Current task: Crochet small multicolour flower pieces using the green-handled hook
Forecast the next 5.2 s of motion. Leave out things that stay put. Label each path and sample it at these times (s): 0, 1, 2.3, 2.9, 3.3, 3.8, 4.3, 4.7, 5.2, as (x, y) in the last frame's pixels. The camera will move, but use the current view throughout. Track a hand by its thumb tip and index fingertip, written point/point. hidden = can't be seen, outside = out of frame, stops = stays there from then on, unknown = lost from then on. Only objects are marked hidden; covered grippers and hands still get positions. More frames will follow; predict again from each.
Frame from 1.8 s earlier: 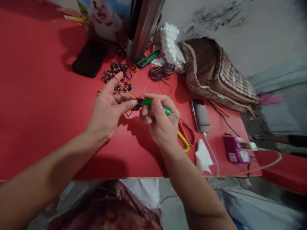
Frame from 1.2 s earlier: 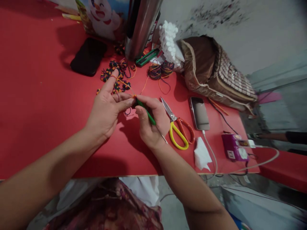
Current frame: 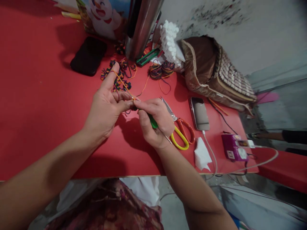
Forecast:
green-handled crochet hook: (151, 119) (152, 114) (157, 112) (157, 108) (159, 104) (159, 106) (158, 105) (156, 107) (153, 112)
small multicolour crochet flower piece: (134, 105) (135, 104) (141, 94) (138, 99) (139, 99) (138, 100) (138, 100) (137, 102) (135, 104)
left hand: (139, 102)/(125, 62) (142, 102)/(129, 56) (136, 79)/(127, 86) (138, 79)/(129, 87) (142, 86)/(133, 82) (142, 83)/(133, 96) (145, 96)/(134, 66) (149, 100)/(127, 58) (141, 100)/(127, 65)
right hand: (137, 112)/(130, 105) (139, 112)/(136, 102) (144, 107)/(140, 97) (150, 101)/(146, 96) (155, 98)/(149, 95) (155, 100)/(147, 97) (152, 98)/(141, 95) (152, 98)/(141, 99) (144, 112)/(140, 98)

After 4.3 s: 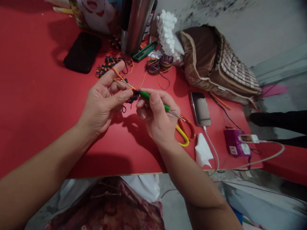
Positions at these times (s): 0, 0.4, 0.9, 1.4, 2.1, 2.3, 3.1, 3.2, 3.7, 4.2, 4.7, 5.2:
green-handled crochet hook: (154, 101) (151, 103) (148, 108) (150, 106) (152, 105) (153, 104) (160, 104) (163, 103) (172, 104) (162, 100) (156, 98) (151, 101)
small multicolour crochet flower piece: (133, 96) (133, 99) (132, 101) (130, 100) (129, 97) (129, 96) (126, 95) (126, 95) (127, 102) (131, 103) (134, 92) (132, 98)
left hand: (139, 91)/(128, 61) (144, 96)/(121, 52) (136, 97)/(122, 60) (135, 98)/(122, 62) (130, 95)/(113, 67) (131, 95)/(116, 65) (129, 95)/(123, 65) (130, 98)/(123, 66) (132, 101)/(130, 67) (137, 101)/(132, 70) (138, 93)/(125, 65) (137, 98)/(126, 72)
right hand: (147, 93)/(137, 91) (147, 93)/(136, 95) (140, 108)/(135, 94) (145, 102)/(136, 91) (146, 100)/(135, 92) (148, 101)/(137, 90) (152, 100)/(140, 92) (153, 100)/(144, 92) (161, 98)/(153, 94) (162, 90)/(148, 97) (155, 81)/(141, 88) (147, 89)/(135, 90)

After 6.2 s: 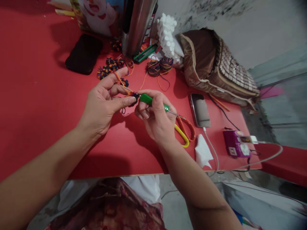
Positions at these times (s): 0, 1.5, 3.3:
small multicolour crochet flower piece: (133, 99) (132, 100) (127, 98)
right hand: (162, 90)/(138, 94) (152, 91)/(133, 91) (145, 100)/(131, 91)

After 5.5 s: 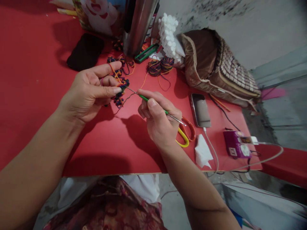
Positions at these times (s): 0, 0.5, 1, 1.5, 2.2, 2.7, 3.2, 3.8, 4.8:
green-handled crochet hook: hidden (154, 104) (151, 109) (155, 102) (152, 98) (151, 101) (148, 106) (152, 100) (157, 102)
small multicolour crochet flower piece: (120, 90) (114, 90) (110, 90) (121, 91) (129, 97) (128, 98) (129, 100) (124, 96) (123, 97)
left hand: (125, 93)/(122, 65) (118, 88)/(124, 68) (116, 90)/(128, 75) (130, 92)/(133, 68) (139, 92)/(127, 68) (139, 97)/(127, 69) (134, 97)/(132, 75) (132, 92)/(129, 75) (133, 96)/(133, 74)

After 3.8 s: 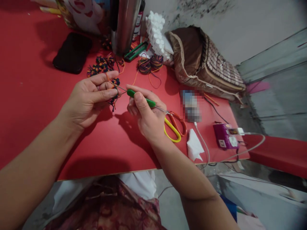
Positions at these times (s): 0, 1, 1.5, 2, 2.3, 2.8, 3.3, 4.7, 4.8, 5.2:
green-handled crochet hook: (141, 98) (145, 100) (148, 101) (150, 103) (150, 103) (144, 95) (143, 95) stops
small multicolour crochet flower piece: (114, 96) (112, 96) (105, 98) (100, 104) (100, 103) (118, 93) (121, 93) hidden hidden (122, 95)
left hand: (121, 91)/(117, 74) (120, 94)/(121, 73) (115, 98)/(123, 78) (109, 100)/(128, 88) (107, 103)/(131, 91) (129, 95)/(122, 73) (129, 100)/(125, 76) unknown
right hand: (134, 93)/(124, 87) (137, 94)/(130, 89) (141, 95)/(130, 92) (144, 96)/(134, 97) (143, 94)/(134, 99) (141, 81)/(132, 88) (139, 81)/(133, 86) (136, 82)/(130, 87) stops

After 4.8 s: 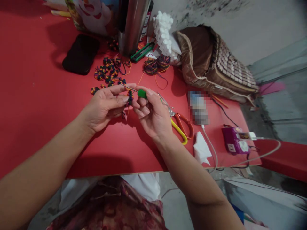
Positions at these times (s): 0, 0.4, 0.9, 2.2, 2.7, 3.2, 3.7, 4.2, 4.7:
green-handled crochet hook: (148, 97) (148, 97) (148, 98) (146, 104) (155, 102) (157, 103) (159, 103) (153, 101) (153, 98)
small multicolour crochet flower piece: hidden (128, 96) (125, 92) (125, 99) (117, 97) (112, 99) (106, 101) (126, 106) (128, 98)
right hand: (144, 81)/(138, 89) (144, 82)/(137, 89) (145, 79)/(138, 89) (140, 102)/(129, 91) (151, 94)/(139, 92) (154, 95)/(141, 94) (165, 91)/(142, 98) (157, 89)/(139, 98) (160, 85)/(137, 90)

